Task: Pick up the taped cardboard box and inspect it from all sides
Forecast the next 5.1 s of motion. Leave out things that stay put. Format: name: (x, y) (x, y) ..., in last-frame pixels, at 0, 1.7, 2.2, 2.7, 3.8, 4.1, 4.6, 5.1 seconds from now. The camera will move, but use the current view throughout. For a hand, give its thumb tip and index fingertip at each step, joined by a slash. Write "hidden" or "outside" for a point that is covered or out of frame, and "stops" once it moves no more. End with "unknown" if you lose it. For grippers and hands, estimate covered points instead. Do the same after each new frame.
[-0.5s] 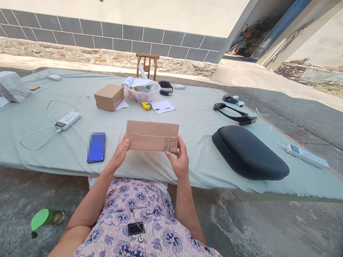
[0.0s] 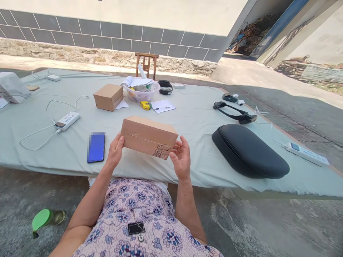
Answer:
taped cardboard box: (149, 138) (147, 150) (151, 137) (149, 141) (149, 142) (144, 140) (132, 136) (141, 132)
left hand: (124, 136)/(127, 129) (118, 134)/(125, 138) (125, 138)/(127, 131) (129, 139)/(127, 127) (142, 146)/(127, 128) (133, 140)/(124, 126) (117, 134)/(113, 123) (132, 139)/(124, 128)
right hand: (171, 152)/(179, 137) (170, 152)/(161, 147) (171, 149)/(165, 149) (161, 150)/(163, 148) (172, 147)/(169, 139) (160, 147)/(159, 143) (153, 153)/(152, 148) (162, 148)/(160, 148)

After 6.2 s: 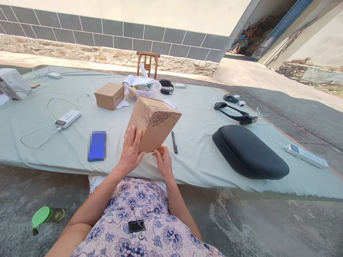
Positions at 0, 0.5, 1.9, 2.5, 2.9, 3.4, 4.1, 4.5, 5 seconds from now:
taped cardboard box: (153, 124) (146, 131) (151, 139) (147, 147) (146, 148) (147, 141) (148, 143) (151, 139) (149, 137)
left hand: (143, 150)/(140, 131) (136, 150)/(145, 133) (134, 142)/(129, 127) (128, 139)/(122, 126) (135, 140)/(123, 129) (143, 146)/(129, 132) (136, 142)/(133, 133) (145, 151)/(145, 138) (140, 150)/(141, 136)
right hand: (155, 149)/(156, 147) (143, 159)/(146, 161) (168, 149)/(180, 136) (170, 147)/(171, 144) (166, 148)/(169, 149) (154, 150)/(161, 151) (172, 144)/(171, 145) (176, 145)/(171, 143) (173, 147)/(169, 145)

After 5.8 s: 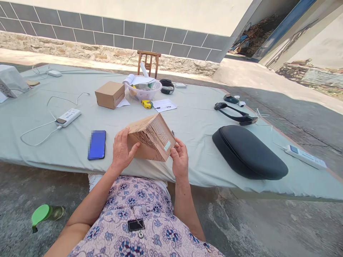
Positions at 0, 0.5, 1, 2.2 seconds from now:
taped cardboard box: (150, 138) (149, 137) (151, 135) (163, 136)
left hand: (138, 143)/(129, 127) (140, 145)/(130, 128) (143, 144)/(134, 129) (147, 150)/(141, 135)
right hand: (172, 148)/(174, 139) (163, 159)/(176, 134) (162, 155)/(180, 133) (175, 144)/(184, 130)

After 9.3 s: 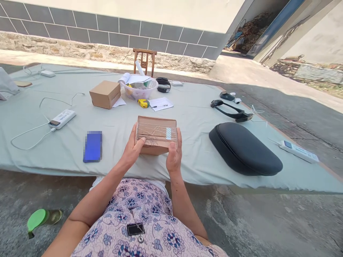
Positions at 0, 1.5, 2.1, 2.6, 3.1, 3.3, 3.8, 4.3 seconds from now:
taped cardboard box: (156, 134) hidden (144, 132) (142, 131) (143, 130) (143, 130) (146, 122) (146, 122)
black marker pen: hidden (170, 138) (192, 150) (160, 157) (161, 156) (180, 139) (170, 141) (171, 141)
right hand: (173, 142)/(178, 127) (167, 144)/(166, 140) (182, 158)/(186, 146) (156, 157)/(155, 154) (155, 159)/(155, 153) (170, 143)/(177, 135) (164, 144)/(169, 138) (155, 149)/(169, 134)

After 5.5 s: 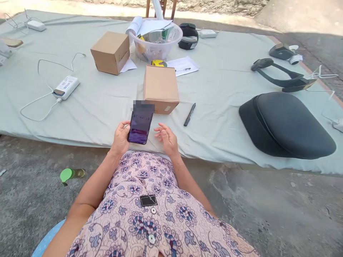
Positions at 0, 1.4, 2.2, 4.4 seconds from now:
smartphone with blue screen: (140, 124) (113, 124) (108, 125) (108, 125)
left hand: (130, 125)/(129, 123) (105, 122)/(104, 122) (150, 122)/(151, 111) unknown
right hand: (162, 131)/(157, 124) (149, 142)/(146, 131) (160, 125)/(162, 115) (174, 147)/(170, 148)

